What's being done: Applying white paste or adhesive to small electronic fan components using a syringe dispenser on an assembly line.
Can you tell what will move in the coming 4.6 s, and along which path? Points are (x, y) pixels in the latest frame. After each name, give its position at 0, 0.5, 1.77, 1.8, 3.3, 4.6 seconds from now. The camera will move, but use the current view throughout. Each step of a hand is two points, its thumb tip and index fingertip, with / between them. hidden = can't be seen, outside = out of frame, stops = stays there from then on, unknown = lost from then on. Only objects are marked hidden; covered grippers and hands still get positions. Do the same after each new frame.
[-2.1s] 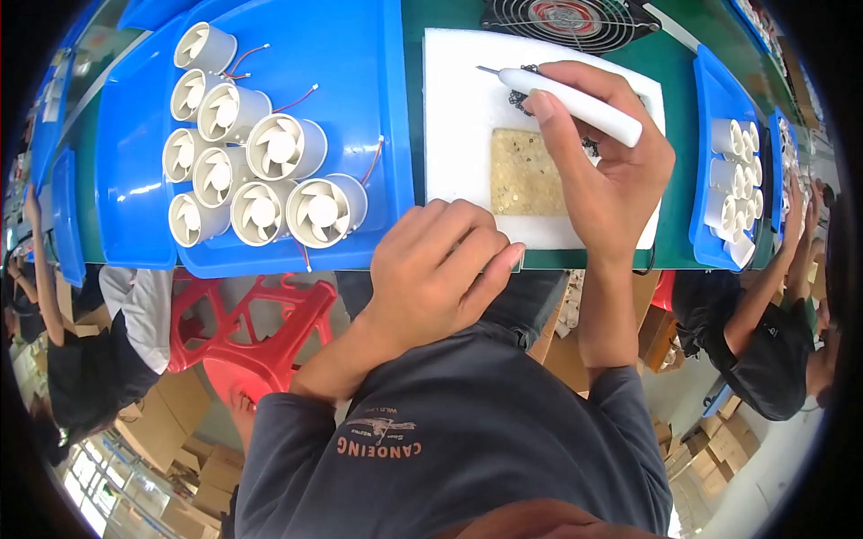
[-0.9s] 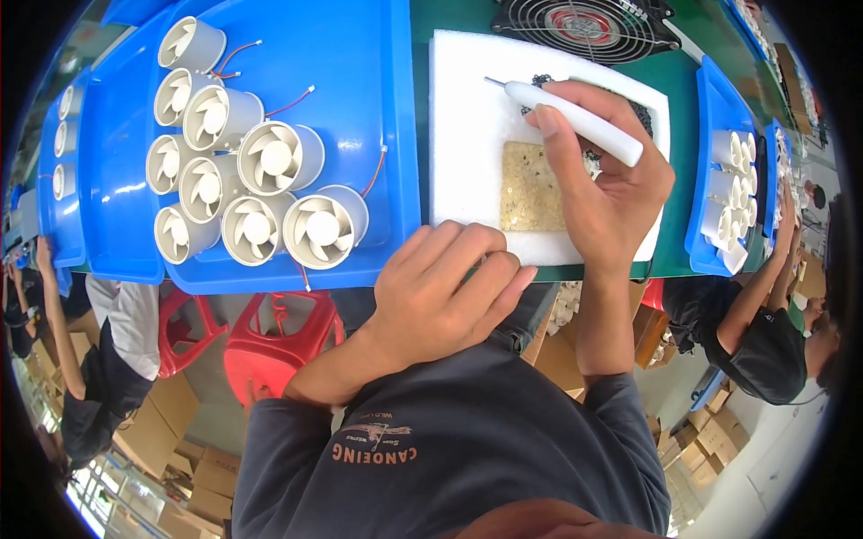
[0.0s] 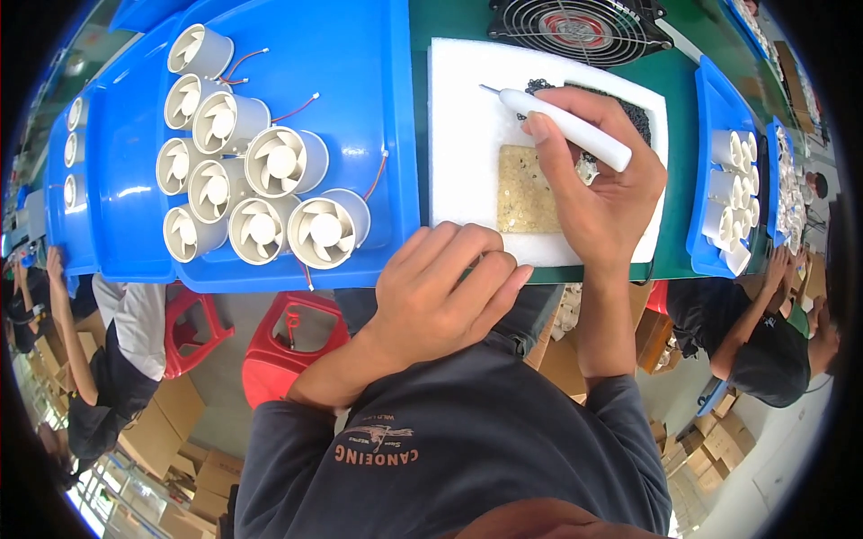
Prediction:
white pen-shaped applicator tool: (562, 125) (570, 104) (624, 164) (629, 171) (636, 167) (642, 158)
blue plastic tray: (131, 182) (131, 182) (52, 221) (47, 206) (55, 222) (55, 222)
blue plastic tray: (76, 189) (76, 189) hidden hidden (88, 176) (89, 178)
left hand: (512, 268)/(501, 263) (497, 260)/(486, 256) (62, 312)/(72, 313) (57, 316)/(67, 314) (110, 235)/(117, 244) (434, 262)/(449, 249)
right hand: (540, 123)/(542, 99) (552, 104)/(555, 73) (626, 168)/(630, 141) (625, 167)/(630, 140) (632, 168)/(631, 137) (620, 145)/(624, 127)

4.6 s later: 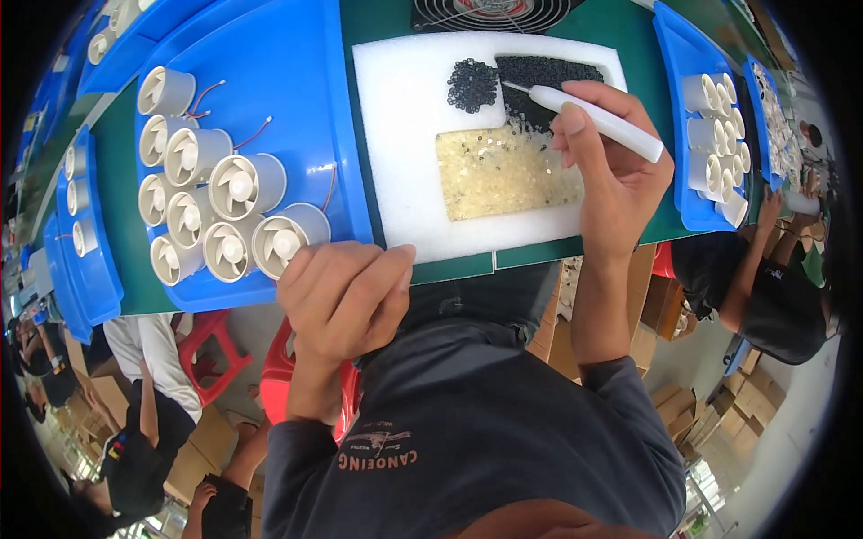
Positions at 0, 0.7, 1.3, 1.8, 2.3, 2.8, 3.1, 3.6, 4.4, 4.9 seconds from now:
white pen-shaped applicator tool: (593, 119) (582, 111) (589, 105) (593, 113) (584, 154) (391, 249) (375, 228) (370, 214) (447, 183) (417, 195)
white cylindrical fan with wire: (290, 240) (290, 240) (290, 240) (290, 235) (221, 190) (238, 152) (249, 151) (255, 142) (176, 70) hidden
left hand: (395, 263)/(404, 249) (394, 262)/(402, 248) (389, 263)/(397, 252) (316, 259)/(289, 249) (190, 218)/(187, 199) (153, 168)/(198, 114) (161, 172)/(204, 122) (170, 163)/(213, 106) (113, 73)/(163, 42) unknown
right hand: (566, 110)/(568, 91) (566, 110)/(563, 86) (580, 103)/(568, 76) (581, 124)/(584, 81) (586, 171)/(572, 116) (376, 257)/(356, 208) (358, 243)/(350, 194) (352, 228)/(343, 184) (442, 185)/(426, 142) (411, 205)/(397, 171)

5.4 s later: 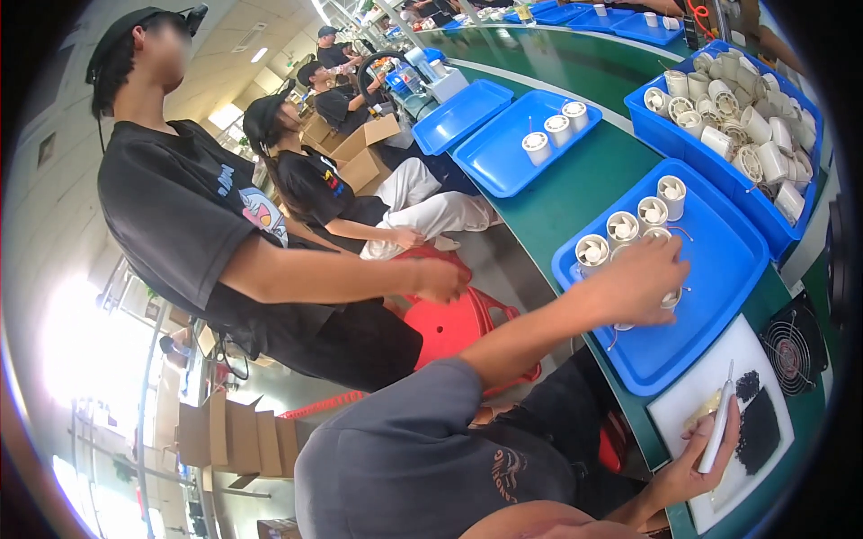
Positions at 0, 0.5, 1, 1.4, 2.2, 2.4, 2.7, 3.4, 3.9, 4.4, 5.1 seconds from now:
white pen-shaped applicator tool: (717, 424) (742, 445) (765, 416) (763, 404) (765, 409) (762, 418) (747, 442) (746, 443) (751, 438) (753, 435) (742, 450)
white cylindrical fan with wire: (661, 286) (652, 258) (664, 363) (661, 372) (661, 375) (661, 375) (661, 373) (662, 372) (663, 373) (666, 358) (710, 336)
left hand: (669, 317)/(670, 288) (647, 216)/(679, 230) (681, 327)/(678, 353) (679, 349)/(679, 358) (679, 353)/(679, 360) (679, 346)/(675, 361) (681, 350)/(679, 358) (685, 345)/(679, 359) (685, 346)/(680, 360) (683, 325)/(684, 348) (711, 286)/(727, 311)
right hand: (714, 421)/(735, 399) (739, 426)/(755, 413) (756, 393)/(767, 389) (754, 388)/(764, 385) (759, 391)/(765, 389) (761, 398)/(765, 395) (747, 424)/(754, 421) (743, 426)/(750, 421) (752, 426)/(752, 419) (751, 425)/(752, 418) (748, 450)/(747, 431)

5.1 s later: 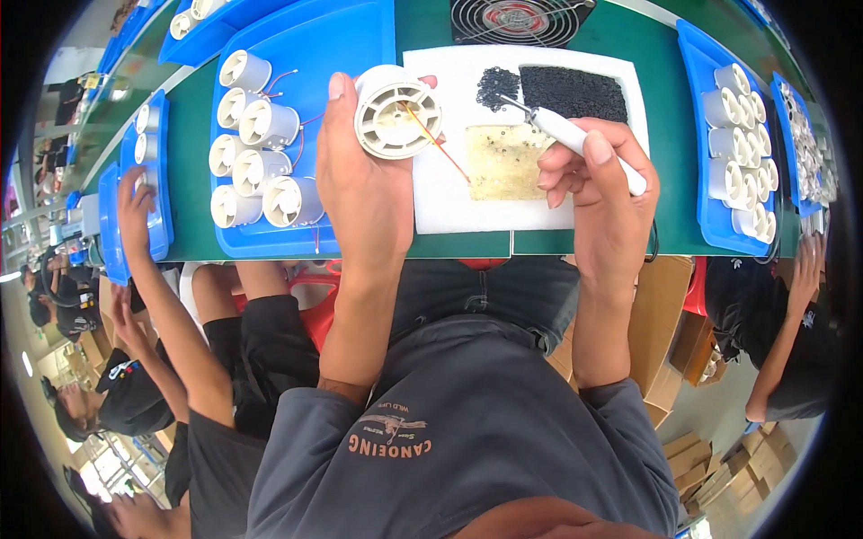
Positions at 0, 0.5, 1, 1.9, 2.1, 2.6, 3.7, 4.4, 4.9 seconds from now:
white pen-shaped applicator tool: (587, 146) (539, 180) (544, 185) (544, 161) (563, 161) (586, 120) (598, 100) (585, 159) (566, 164)
white cylindrical fan with wire: (396, 113) (424, 107) (458, 108) outside hidden hidden hidden hidden hidden
white cylindrical fan with wire: (291, 202) (291, 202) (291, 202) (291, 202) (291, 202) (273, 202) (372, 185) stops
left hand: (322, 88)/(378, 75) (358, 85)/(400, 76) (390, 85)/(412, 91) outside (242, 19)/(236, 23) (286, 214)/(271, 206) (342, 170)/(360, 158) stops
right hand: (596, 139)/(567, 124) (514, 185)/(522, 145) (521, 182)/(529, 142) (532, 163)/(526, 131) (548, 165)/(548, 129) (556, 111)/(557, 90) (566, 91)/(573, 76) (557, 155)/(562, 136) (540, 165)/(543, 147)

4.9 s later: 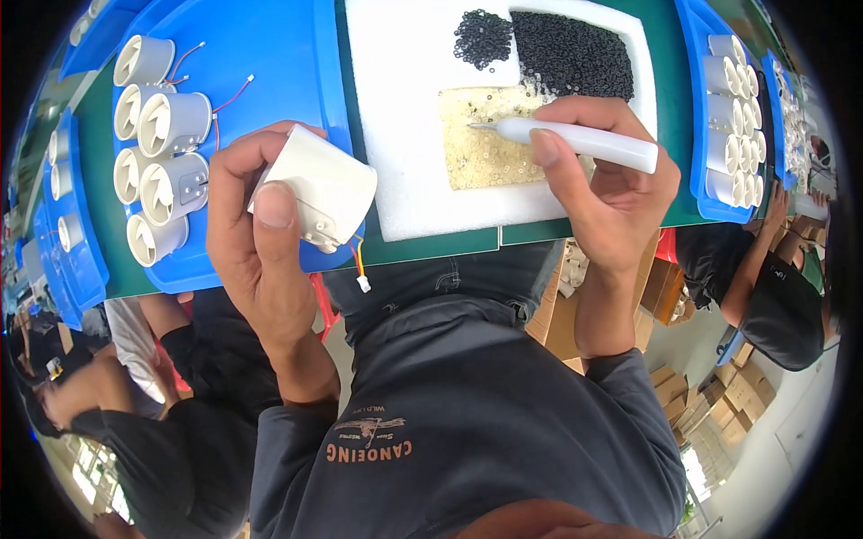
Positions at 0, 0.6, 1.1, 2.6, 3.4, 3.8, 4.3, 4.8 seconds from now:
white pen-shaped applicator tool: (574, 140) (590, 131) (542, 100) (543, 103) (543, 109) (531, 104) (516, 115) (606, 93)
white cylindrical fan with wire: (317, 187) (319, 187) (332, 184) (335, 185) (334, 184) (334, 184) (332, 180) (325, 183)
left hand: (260, 188)/(290, 147) (274, 184)/(289, 147) (278, 185)/(296, 148) (275, 186)/(297, 148) (274, 187)/(296, 148) (271, 188)/(297, 148) (272, 183)/(296, 145) (281, 183)/(293, 149)
right hand: (539, 139)/(543, 115) (558, 126)/(561, 109) (518, 103)/(510, 75) (521, 101)/(514, 75) (519, 105)/(512, 75) (509, 107)/(503, 69) (490, 117)/(483, 80) (578, 86)/(575, 56)

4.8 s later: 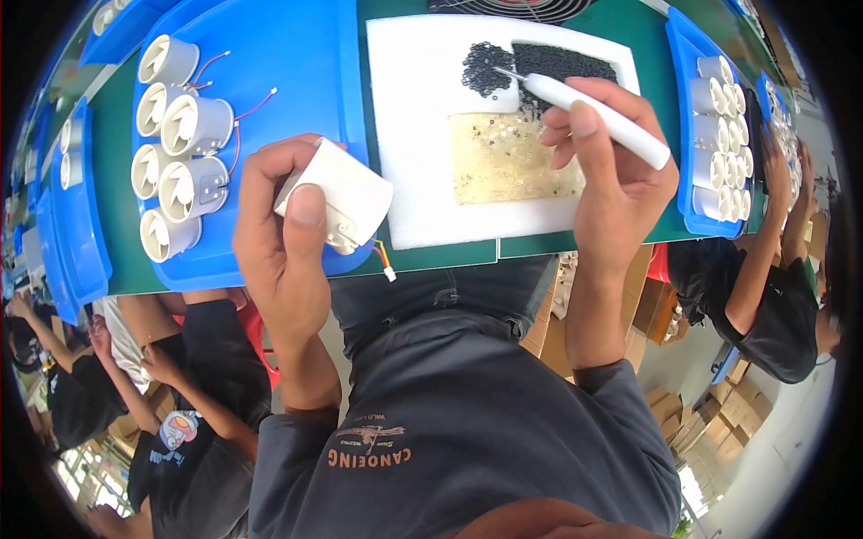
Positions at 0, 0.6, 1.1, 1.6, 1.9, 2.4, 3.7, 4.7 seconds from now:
white pen-shaped applicator tool: (595, 117) (588, 131) (588, 118) (497, 196) (445, 205) (446, 208) (572, 126) (530, 139)
white cylindrical fan with wire: (337, 195) (336, 196) (283, 179) (295, 116) (292, 118) (305, 122) hidden hidden
white cylindrical fan with wire: (197, 125) (197, 125) (197, 125) (197, 125) (197, 125) (197, 125) (197, 125) (203, 170)
left hand: (306, 188)/(315, 159) (293, 188)/(315, 160) (221, 173)/(257, 141) (212, 114)/(269, 77) (209, 127)/(252, 92) (228, 130)/(285, 110) unknown
right hand: (570, 111)/(568, 84) (568, 121)/(566, 101) (580, 110)/(563, 98) (478, 204)/(471, 151) (424, 209)/(411, 154) (420, 212)/(418, 164) (569, 133)/(575, 95) (502, 138)/(506, 114)

